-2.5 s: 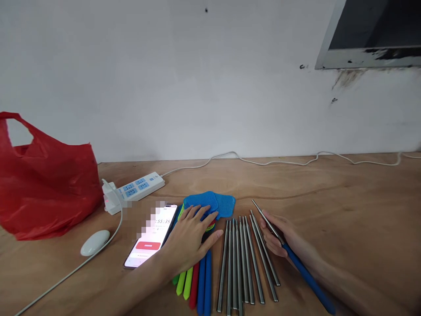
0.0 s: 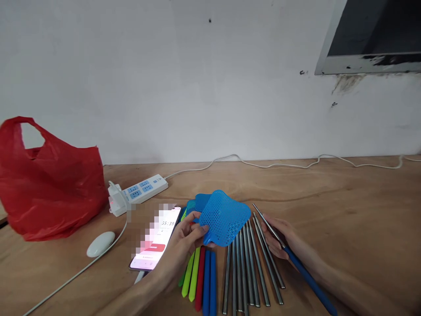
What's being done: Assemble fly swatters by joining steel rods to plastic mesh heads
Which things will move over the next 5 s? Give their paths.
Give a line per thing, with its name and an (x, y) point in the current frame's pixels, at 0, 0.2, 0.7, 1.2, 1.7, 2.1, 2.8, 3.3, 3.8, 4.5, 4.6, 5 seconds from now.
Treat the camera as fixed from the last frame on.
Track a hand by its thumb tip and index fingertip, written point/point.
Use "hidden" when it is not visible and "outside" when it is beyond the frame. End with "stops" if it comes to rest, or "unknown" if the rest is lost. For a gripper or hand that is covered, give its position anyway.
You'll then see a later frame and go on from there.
steel rod with blue handle: (288, 251) (288, 252) (287, 264) (285, 271) (286, 270) (285, 270) (293, 273) (292, 278) stops
blue mesh swatter head: (224, 218) (222, 216) (211, 203) (216, 213) (209, 214) (207, 215) (211, 220) (211, 222) (210, 223) (213, 224) (213, 224) (201, 209)
left hand: (212, 224)/(206, 223) (207, 220)/(204, 224) (210, 221)/(207, 218) (220, 234)/(217, 219) (223, 236)/(219, 232) (223, 238)/(221, 234) (208, 219)/(203, 223) (210, 222)/(205, 218) (212, 225)/(205, 229) (212, 226)/(208, 231) (213, 227)/(210, 229) (201, 212)/(197, 214)
right hand: (262, 214)/(262, 232) (260, 215)/(264, 235) (256, 232)/(249, 248) (254, 249)/(240, 254) (254, 246)/(242, 252) (255, 247)/(241, 247) (257, 251)/(241, 252) (255, 252)/(240, 257) (252, 255)/(243, 256) (252, 255)/(249, 270) (252, 255)/(246, 264) (250, 254)/(246, 258)

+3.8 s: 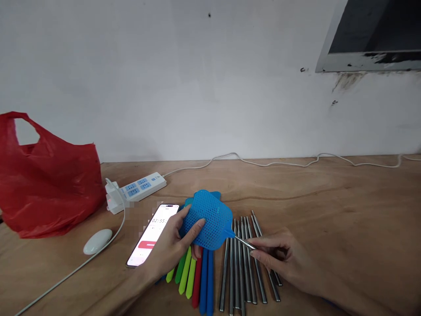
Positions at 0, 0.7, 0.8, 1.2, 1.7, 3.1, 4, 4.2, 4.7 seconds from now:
steel rod with blue handle: (289, 276) (287, 273) (287, 275) (288, 274) (288, 276) (288, 261) (290, 250) stops
blue mesh swatter head: (208, 220) (210, 222) (210, 222) (198, 206) (208, 220) (244, 189) (258, 195) stops
blue handle grip: (210, 283) (210, 283) (210, 283) (210, 283) (210, 283) (210, 283) (210, 283) (210, 283) (210, 271)
left hand: (209, 223)/(203, 226) (210, 223)/(206, 228) (210, 225)/(207, 226) (199, 209)/(195, 212) (206, 218)/(205, 225) (202, 218)/(203, 212) (221, 273)/(204, 279) (219, 275)/(204, 282) (218, 257)/(206, 269)
right hand: (250, 253)/(240, 254) (249, 253)/(246, 268) (250, 253)/(243, 262) (248, 252)/(243, 256) (247, 250)/(238, 254) (260, 219)/(259, 233) (269, 218)/(265, 215) (261, 231)/(255, 230) (252, 243)/(245, 246)

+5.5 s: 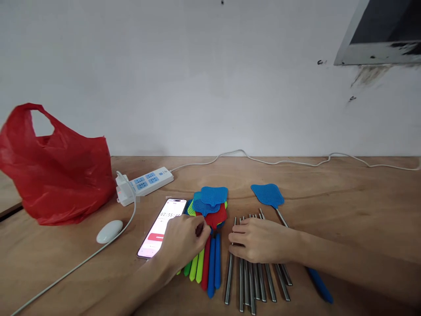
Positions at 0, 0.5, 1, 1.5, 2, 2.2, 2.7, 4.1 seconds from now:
steel rod: (231, 261) (236, 249) (255, 242) (254, 222) (257, 217) (258, 216) (262, 217) (256, 225)
blue handle grip: (218, 262) (218, 262) (219, 261) (222, 261) (223, 259) (222, 257) (217, 247) (220, 257)
left hand: (204, 222)/(198, 237) (211, 226)/(205, 237) (223, 252)/(214, 252) (227, 258)/(222, 264) (228, 256)/(224, 260) (230, 255)/(222, 261) (226, 243)/(221, 248) (232, 254)/(225, 257)
right hand: (235, 248)/(237, 250) (241, 240)/(242, 239) (262, 234)/(254, 234) (265, 219)/(254, 216) (265, 216)/(254, 211) (266, 216)/(254, 211) (267, 219)/(257, 215) (265, 214)/(257, 221)

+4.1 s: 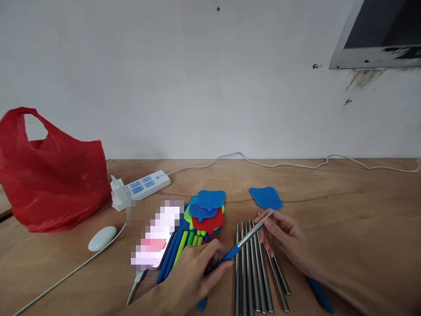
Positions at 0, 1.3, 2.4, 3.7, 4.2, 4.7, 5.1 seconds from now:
blue mesh swatter head: (203, 211) (220, 219) (221, 231) (215, 220) (213, 221) (209, 225) (209, 226)
blue mesh swatter head: (212, 199) (205, 205) (210, 201) stops
steel rod: (253, 231) (269, 224) (268, 227) (261, 256) stops
blue handle grip: (217, 265) (288, 280) (292, 283) (319, 296) (318, 295) stops
left hand: (229, 261)/(222, 265) (220, 238)/(219, 222) (221, 253)/(213, 240) (222, 237)/(211, 214) (223, 241)/(209, 211) (210, 222)/(199, 198) (210, 221)/(198, 196)
right hand: (263, 219)/(255, 226) (264, 208)/(264, 229) (261, 210)/(261, 231) (250, 247)/(241, 250) (249, 247)/(243, 250) stops

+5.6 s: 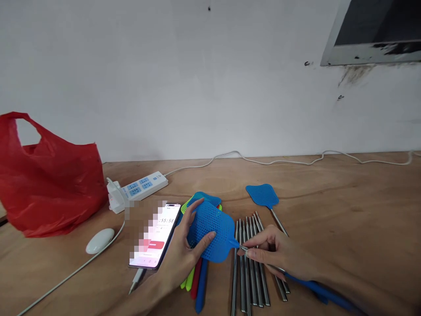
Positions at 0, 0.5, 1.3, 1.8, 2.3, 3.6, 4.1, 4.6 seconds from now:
blue mesh swatter head: (212, 233) (215, 231) (224, 201) (250, 188) (255, 195) stops
steel rod: (261, 260) (264, 255) (265, 239) (274, 221) (273, 224) hidden hidden (271, 222)
blue handle grip: (318, 289) (323, 285) (311, 285) (305, 271) (298, 275) stops
steel rod: (236, 268) (236, 268) (236, 268) (236, 268) (236, 268) (228, 263) (225, 259) (234, 249)
blue handle grip: (202, 281) (202, 281) (202, 281) (203, 280) (215, 281) (218, 278) (216, 269) (215, 260)
left hand: (213, 231)/(203, 201) (210, 226)/(199, 197) (205, 220)/(201, 202) (216, 252)/(201, 270) (217, 255)/(207, 268) (221, 286)/(221, 272) (210, 286)/(225, 254) (219, 263)/(222, 258)
right hand: (243, 252)/(237, 266) (246, 249)/(241, 259) (251, 223)/(247, 235) (263, 210)/(264, 203) (269, 215)/(267, 217) (256, 224)/(256, 229) (256, 225)/(254, 230) (258, 226)/(246, 225)

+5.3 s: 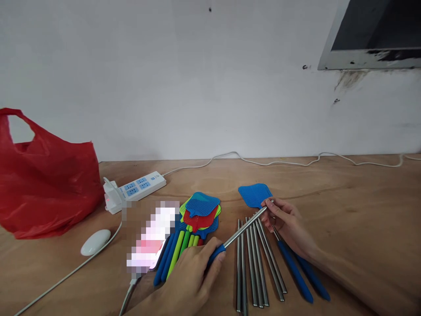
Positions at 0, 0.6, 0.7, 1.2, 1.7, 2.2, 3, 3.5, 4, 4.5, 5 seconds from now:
blue mesh swatter head: (203, 204) (203, 204) (203, 204) (203, 204) (204, 213) (211, 231) (212, 233) (206, 215) (207, 215) (211, 222) (212, 221)
steel rod: (247, 225) (249, 236) (249, 233) (252, 225) (261, 218) (260, 218) (259, 224) (257, 247) (257, 243) (260, 247) (260, 251)
blue handle grip: (209, 262) (212, 267) (213, 265) (219, 264) (300, 265) (301, 266) (303, 270) (312, 281) (312, 279) (314, 275) (315, 286)
red mesh swatter head: (200, 219) (200, 219) (200, 219) (200, 219) (206, 216) (211, 214) (225, 231) (222, 237) stops
left hand: (223, 256)/(224, 261) (226, 260)/(226, 267) (227, 260)/(226, 267) (229, 262)/(228, 267) (209, 226)/(205, 208) (213, 244)/(210, 208) (205, 217)/(204, 204) (200, 210)/(197, 211) (201, 213)/(200, 213) (204, 218)/(204, 214) (204, 219)/(203, 212)
right hand: (267, 202)/(263, 207) (252, 234)/(242, 235) (253, 230)/(243, 233) (254, 224)/(246, 226) (259, 208)/(256, 222) (257, 210)/(254, 225) (255, 216)/(249, 230) (253, 243)/(239, 247) (252, 239)/(238, 244) (251, 241)/(238, 249) (249, 244)/(237, 250)

